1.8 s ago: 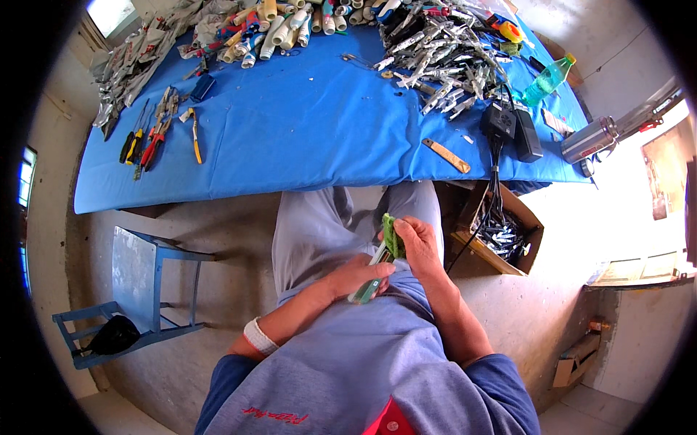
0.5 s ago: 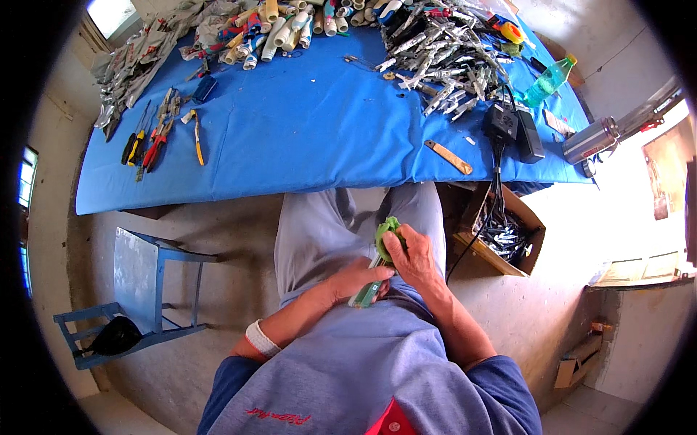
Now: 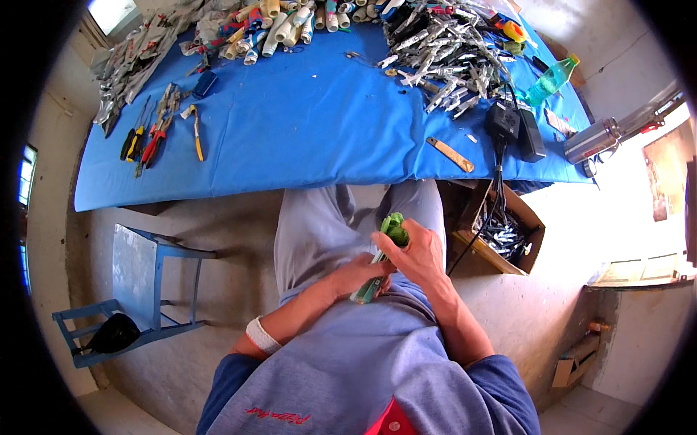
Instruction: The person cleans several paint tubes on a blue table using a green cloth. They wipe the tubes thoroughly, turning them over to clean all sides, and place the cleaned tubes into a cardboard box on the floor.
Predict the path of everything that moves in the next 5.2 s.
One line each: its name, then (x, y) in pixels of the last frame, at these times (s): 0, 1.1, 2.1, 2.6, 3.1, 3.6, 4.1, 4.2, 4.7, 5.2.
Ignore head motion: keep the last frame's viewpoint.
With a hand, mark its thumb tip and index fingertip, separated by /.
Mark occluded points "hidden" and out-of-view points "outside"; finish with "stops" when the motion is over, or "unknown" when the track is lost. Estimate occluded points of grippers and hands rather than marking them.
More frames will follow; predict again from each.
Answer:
green cloth: (393, 231) (405, 231) (411, 222) (390, 234) (385, 233) (436, 237) (376, 225) (385, 218) (376, 238) (377, 233)
white tube casing with green circuit board: (375, 271) (381, 264) (370, 260) (368, 259) (370, 264) (365, 258) (376, 258) (382, 251) (375, 243) (388, 232)
left hand: (395, 264)/(388, 284) (397, 264)/(385, 282) (381, 258)/(377, 278) (379, 253)/(379, 270) (384, 258)/(386, 273) (379, 264)/(374, 277) (389, 265)/(385, 280) (388, 261)/(386, 278) (359, 242)/(375, 276) (361, 235)/(392, 269)
right hand: (385, 233)/(402, 240) (410, 221)/(398, 232) (431, 215)/(405, 212) (390, 250)/(388, 235) (379, 251)/(387, 250) (452, 220)/(432, 222) (401, 226)/(371, 222) (407, 221)/(379, 214) (402, 223)/(362, 229) (398, 227)/(375, 233)

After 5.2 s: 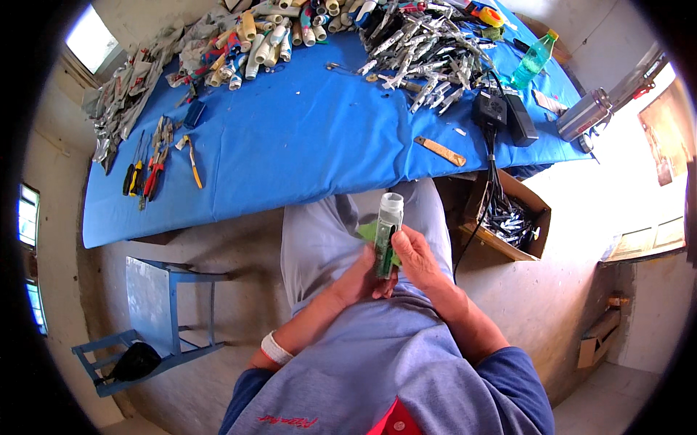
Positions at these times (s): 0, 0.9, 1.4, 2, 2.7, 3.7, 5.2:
green cloth: (376, 238) (402, 223) (416, 215) (423, 201) (408, 196) (412, 197) (380, 111)
white tube casing with green circuit board: (387, 236) (407, 259) (395, 241) (399, 237) (386, 233) (389, 233) (348, 136)
left hand: (360, 242)/(395, 272) (374, 248)/(379, 272) (355, 236)/(369, 259) (378, 252)/(378, 280) (366, 245)/(378, 282) (364, 242)/(381, 273) (323, 142)/(323, 171)
right hand: (394, 230)/(374, 238) (385, 245)/(402, 251) (428, 210)/(407, 213) (443, 187)/(416, 191) (424, 182)/(395, 184) (409, 191)/(401, 191) (375, 105)/(368, 106)

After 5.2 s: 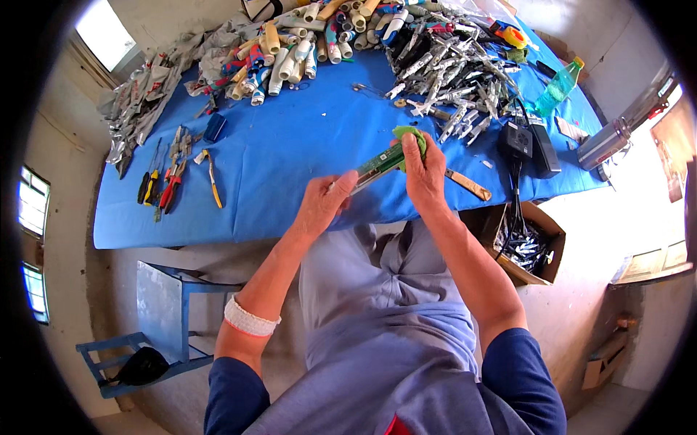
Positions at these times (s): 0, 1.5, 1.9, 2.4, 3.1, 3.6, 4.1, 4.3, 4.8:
green cloth: (411, 142) (409, 167) (364, 177) (402, 174) (372, 182) (396, 162) (401, 176) (374, 183) (378, 181)
white tube casing with green circuit board: (377, 167) (380, 193) (383, 189) (412, 185) (392, 188) (383, 195) (382, 196) (388, 190) (392, 188)
left hand: (351, 173)/(349, 201) (363, 212)/(348, 194) (362, 213)/(346, 192) (370, 213)/(354, 209) (370, 216)/(352, 206) (372, 215)/(354, 201) (372, 219)/(354, 200) (370, 218)/(354, 199) (373, 213)/(359, 196)
right hand: (406, 137)/(398, 136) (407, 186)/(413, 174) (360, 204)/(362, 188) (408, 186)/(412, 176) (386, 198)/(382, 187) (402, 173)/(405, 164) (408, 191)/(404, 178) (386, 205)/(378, 189) (387, 196)/(385, 185)

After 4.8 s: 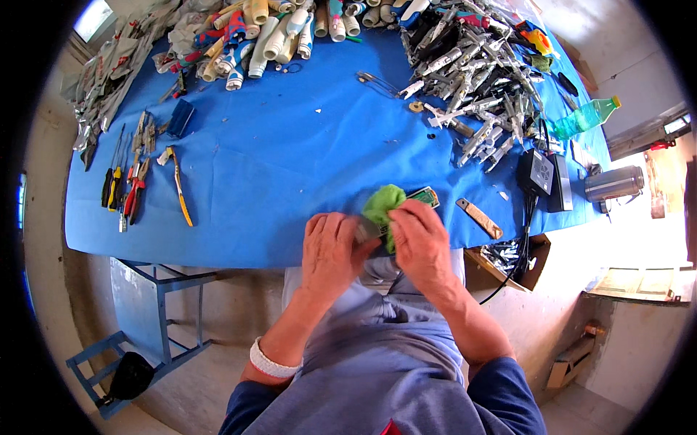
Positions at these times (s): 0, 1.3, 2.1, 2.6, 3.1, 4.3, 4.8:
green cloth: (384, 208) (388, 209) (408, 198) (406, 203) (406, 211) (393, 189) (372, 209)
white tube casing with green circuit board: (397, 214) (387, 204) (387, 211) (389, 214) (386, 211) (387, 212) (392, 210)
right hand: (393, 228)/(392, 216) (400, 227)/(394, 214) (412, 194)/(407, 186) (417, 199)/(408, 190) (415, 194)/(412, 184) (397, 210)/(393, 197) (384, 237)/(372, 225)

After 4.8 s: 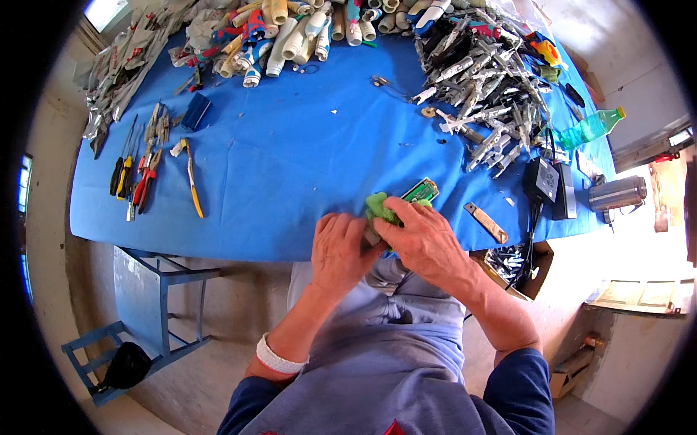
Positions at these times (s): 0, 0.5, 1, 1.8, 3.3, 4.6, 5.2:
green cloth: (382, 209) (382, 212) (466, 166) (403, 186) (408, 196) (417, 199) (391, 220)
white tube casing with green circuit board: (401, 211) (401, 211) (397, 212) (390, 213) (390, 212) (390, 208) (381, 232)
left hand: (381, 243)/(366, 227) (383, 243)/(367, 229) (381, 242)/(364, 226) (380, 241)/(360, 226) (377, 236)/(358, 227) (373, 234)/(364, 247) (365, 258)/(378, 282)
right hand: (393, 236)/(382, 225) (405, 240)/(390, 235) (466, 182)/(465, 162) (408, 215)/(400, 190) (407, 227)/(406, 209) (419, 207)/(411, 194) (386, 240)/(386, 223)

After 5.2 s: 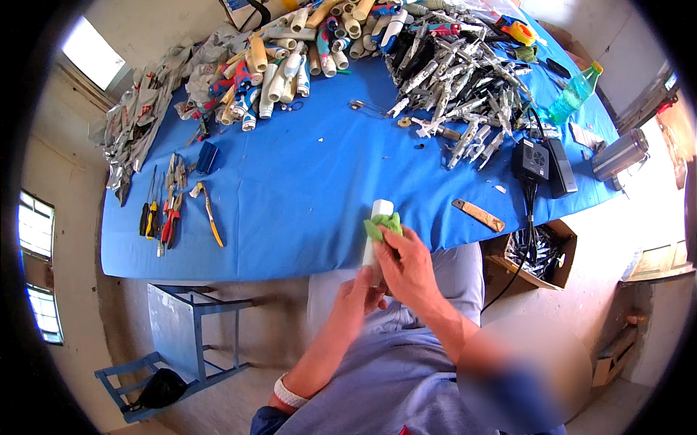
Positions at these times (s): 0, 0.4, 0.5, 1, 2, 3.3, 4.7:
green cloth: (382, 226) (382, 206) (358, 247) (370, 210) (381, 194) (412, 210) (342, 244)
left hand: (363, 265)/(381, 286) (345, 261)/(368, 275) (341, 260)/(366, 265) (338, 257)/(357, 283) (338, 253)/(360, 279) (339, 253)/(359, 281) (328, 252)/(354, 262)
right hand: (379, 245)/(379, 230) (376, 238)/(372, 218) (362, 272)/(355, 254) (372, 236)/(365, 221) (381, 206)/(383, 198) (411, 216)/(411, 203) (348, 273)/(344, 251)

